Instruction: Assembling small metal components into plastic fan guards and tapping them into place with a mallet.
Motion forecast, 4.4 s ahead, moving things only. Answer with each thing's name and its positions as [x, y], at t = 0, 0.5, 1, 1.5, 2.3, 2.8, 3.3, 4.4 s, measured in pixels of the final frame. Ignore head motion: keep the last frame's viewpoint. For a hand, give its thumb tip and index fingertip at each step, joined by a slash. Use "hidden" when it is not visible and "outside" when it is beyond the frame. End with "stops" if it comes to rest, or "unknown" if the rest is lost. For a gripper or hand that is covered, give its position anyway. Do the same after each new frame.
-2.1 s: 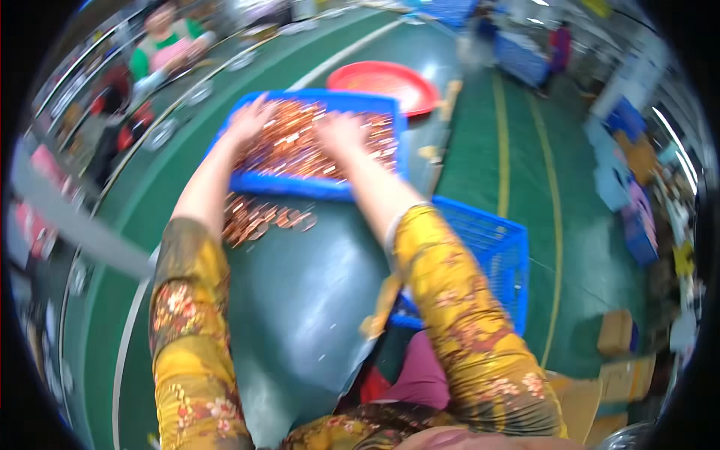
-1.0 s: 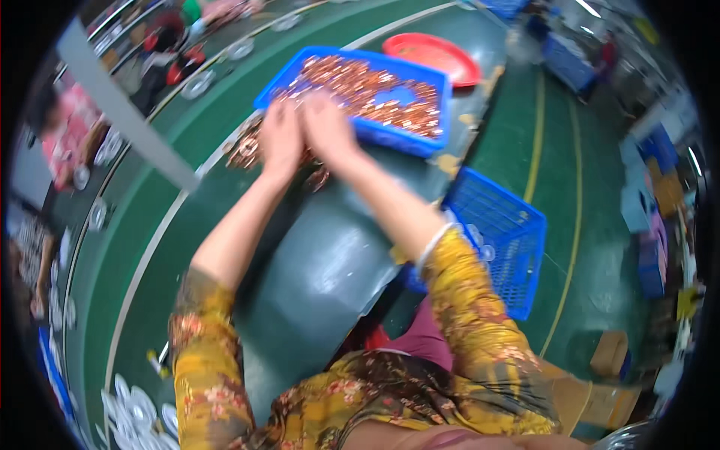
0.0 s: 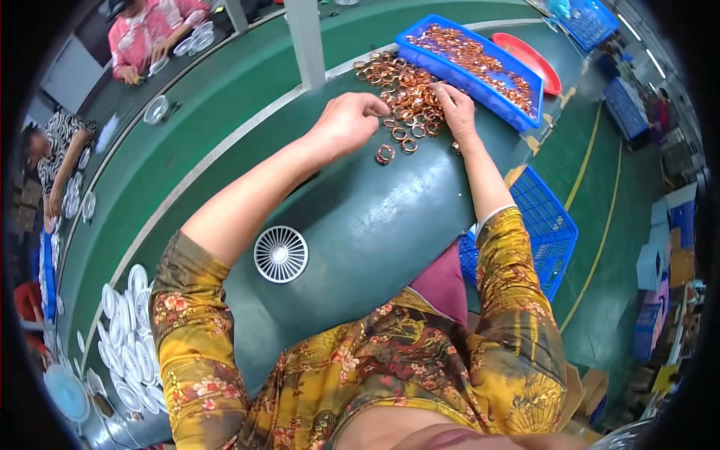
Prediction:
white plastic fan guard: [280, 254] [280, 254] [272, 250] [293, 265] [262, 287] [280, 287] [255, 304] [255, 304]
white plastic fan guard: hidden hidden [203, 331] [203, 331] [203, 331] [203, 331] [205, 321] [300, 243]
copper ring: hidden hidden hidden [354, 228] [268, 284] hidden hidden hidden
left hand: [372, 120]/[382, 112] [304, 217]/[308, 196] [295, 267]/[263, 238] [292, 248]/[265, 259] [252, 294]/[242, 275] [293, 299]/[273, 279] [230, 322]/[200, 309] [198, 344]/[170, 350]
right hand: [437, 88]/[433, 83] [422, 96]/[421, 97] [365, 194]/[369, 189] [359, 241]/[362, 233] [279, 287]/[263, 272] [344, 185]/[338, 157] [382, 154]/[393, 150] [322, 245]/[320, 241]

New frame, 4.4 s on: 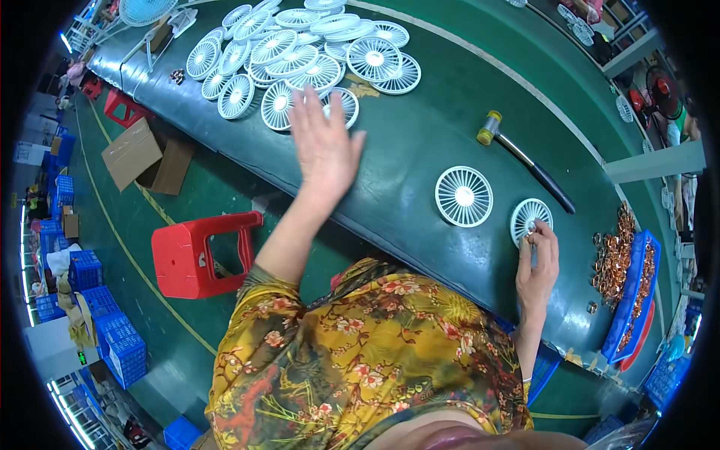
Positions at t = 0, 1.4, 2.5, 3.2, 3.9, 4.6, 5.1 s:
white plastic fan guard: [336, 109] hidden [394, 141] stops
white plastic fan guard: [282, 106] [456, 173] [507, 233] [480, 243] [469, 243] [427, 178] [427, 178]
white plastic fan guard: hidden hidden hidden hidden hidden [324, 75] [363, 65]
copper ring: hidden [514, 214] hidden [492, 258] [491, 252] hidden hidden
copper ring: hidden hidden hidden hidden hidden [580, 271] [547, 230]
left hand: [360, 128]/[339, 94] [441, 149]/[437, 160] [496, 234]/[505, 197] [477, 252]/[490, 214] [477, 251]/[486, 213] [351, 110]/[345, 72] [357, 74]/[359, 62]
right hand: [526, 240]/[529, 238] [500, 226]/[515, 222] [505, 240]/[515, 222] [501, 260]/[517, 227] [497, 270]/[510, 255] [580, 269]/[579, 275] [542, 241]/[548, 237]

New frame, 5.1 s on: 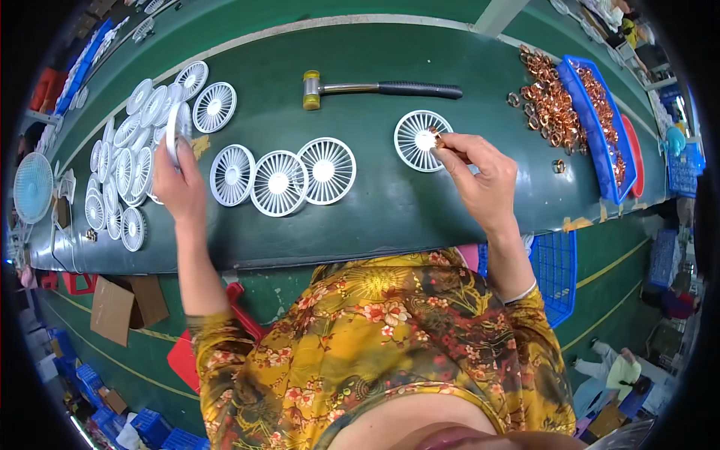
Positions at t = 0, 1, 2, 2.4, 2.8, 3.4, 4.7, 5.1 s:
white plastic fan guard: [177, 135] [385, 173] [483, 171] stops
white plastic fan guard: [214, 107] [214, 107] [215, 104] [254, 93] [402, 158] [405, 151] [245, 173] [215, 194]
copper ring: [436, 137] [381, 172] hidden hidden hidden hidden hidden hidden
copper ring: hidden hidden [544, 162] [493, 152] [423, 167] [418, 155] hidden hidden
left hand: [182, 143]/[177, 132] [370, 197]/[361, 145] [297, 89]/[277, 62] [251, 106]/[249, 102] [368, 144]/[385, 140] [392, 169]/[387, 145] [249, 188]/[234, 166] [168, 160]/[139, 160]
right hand: [438, 151]/[442, 143] [381, 190]/[385, 162] [544, 172]/[545, 165] [480, 167]/[490, 153] [418, 188]/[427, 178] [417, 172]/[425, 169] [515, 104]/[522, 107] [514, 94]/[521, 95]

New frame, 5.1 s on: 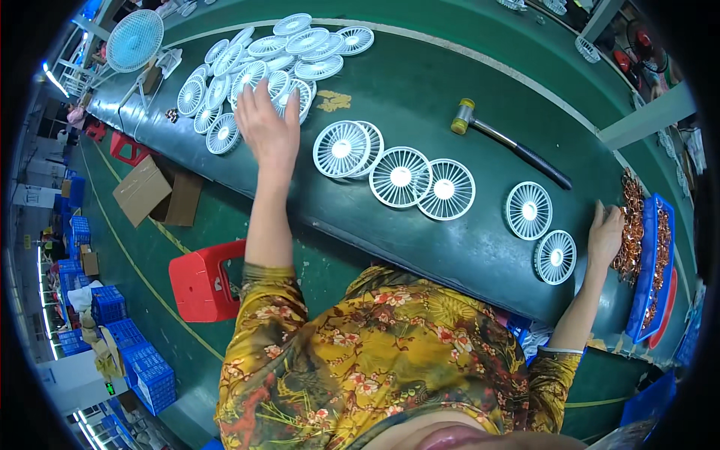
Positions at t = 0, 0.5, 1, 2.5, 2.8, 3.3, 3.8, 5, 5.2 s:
mallet with yellow head: [513, 145] [513, 145] [513, 145] [513, 145] [513, 145] [513, 145] [592, 186] [551, 300] [592, 290]
white plastic fan guard: [289, 102] [326, 57] [505, 200] [473, 231] [467, 236] [314, 175] [281, 161] stops
copper ring: hidden [579, 200] [514, 214] [469, 229] [473, 244] hidden hidden hidden hidden
left hand: [300, 95]/[271, 78] [320, 75]/[315, 65] [479, 179]/[489, 178] [464, 217]/[470, 195] [467, 241]/[467, 201] [324, 186]/[312, 164] [398, 193]/[403, 172] [512, 231]/[545, 160] [511, 230]/[540, 158]
right hand: [601, 204]/[606, 208] [572, 210]/[573, 205] [502, 228]/[515, 225] [466, 237]/[474, 222] [482, 243]/[480, 207] [499, 164]/[509, 131] [593, 211]/[586, 210] [557, 322]/[563, 300] [574, 316]/[589, 291]

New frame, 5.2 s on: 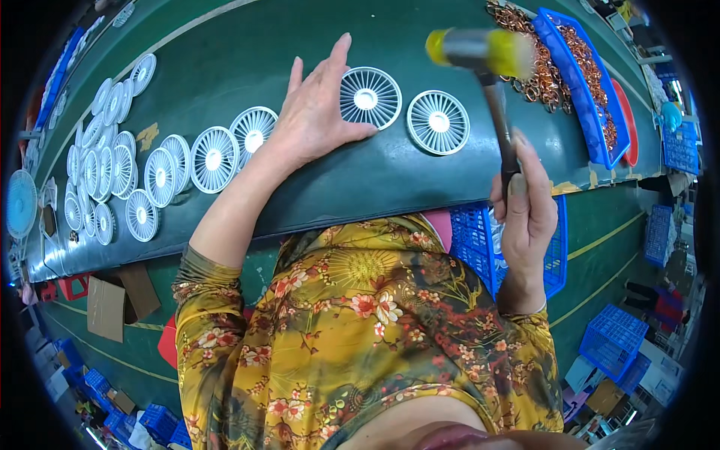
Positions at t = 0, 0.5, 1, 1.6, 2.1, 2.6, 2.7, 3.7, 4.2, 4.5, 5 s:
mallet with yellow head: [503, 135] [412, 148] [362, 177] [318, 177] [297, 150] [286, 156] [295, 166] [238, 168] [206, 194] [224, 202] [380, 144]
white plastic fan guard: [254, 139] [263, 133] [325, 62] stops
white plastic fan guard: [367, 99] [387, 77] stops
white plastic fan guard: [174, 164] [174, 164] [174, 164] [174, 164] [174, 164] [174, 164] [174, 164] [174, 164] [174, 164] [174, 164] [202, 106]
white plastic fan guard: [214, 160] [214, 160] [225, 157] [258, 36] stops
white plastic fan guard: [160, 177] [160, 177] [160, 177] [175, 164] [251, 149] [263, 90] stops
white plastic fan guard: [142, 215] [142, 215] [142, 215] [142, 215] [142, 215] [142, 215] [142, 215] [167, 211] [186, 203] [187, 193] [245, 148]
left hand: [368, 128]/[345, 38] [283, 160]/[258, 73] [249, 183]/[215, 97] [219, 179]/[151, 124] [279, 167]/[203, 110] [267, 170]/[184, 116] [233, 172]/[149, 131] [193, 213]/[128, 203] [216, 206]/[144, 188] [209, 203]/[144, 189] [271, 180]/[258, 117]
right hand: [498, 177]/[498, 138] [437, 178]/[423, 146] [392, 196]/[368, 164] [345, 194]/[322, 166] [333, 170]/[313, 142] [321, 168]/[309, 145] [329, 183]/[312, 158] [279, 175]/[257, 154] [251, 192]/[221, 173] [244, 212]/[235, 188] [395, 161]/[410, 148]

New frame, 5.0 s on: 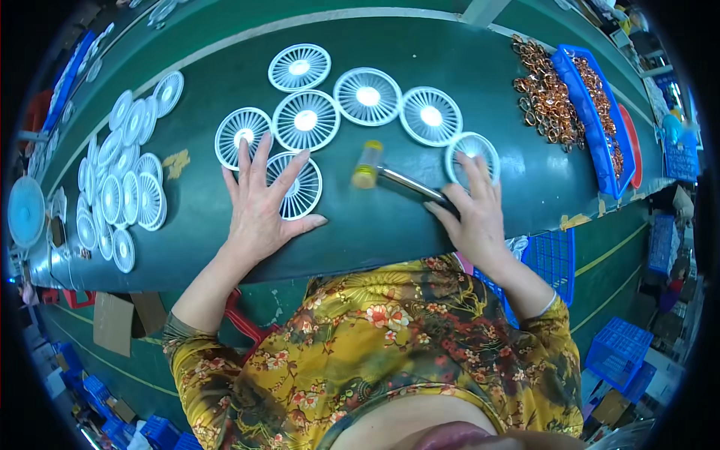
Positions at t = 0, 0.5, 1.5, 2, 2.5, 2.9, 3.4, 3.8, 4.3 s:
mallet with yellow head: [422, 189] [379, 7] [424, 84] stops
white plastic fan guard: hidden hidden hidden [141, 100] [158, 116] [436, 175] [472, 197] [474, 250] [427, 232]
white plastic fan guard: hidden hidden [175, 132] [198, 129] stops
copper ring: hidden hidden hidden hidden [499, 129] [484, 202] [483, 209] [461, 221] [433, 236]
left hand: [315, 217]/[304, 156] [284, 13]/outside [243, 92]/[220, 72] [152, 105]/[136, 96] [163, 120]/[156, 115] [403, 166]/[412, 147] [462, 219]/[458, 196] [470, 262]/[456, 212] [422, 229]/[415, 196]
right hand: [433, 204]/[447, 192] [377, 22]/[387, 12] [518, 114]/[520, 114] [505, 132]/[508, 124] [487, 142]/[498, 138] [476, 214]/[497, 213] [479, 218]/[487, 214] [470, 262]/[476, 244] [434, 249]/[435, 220]

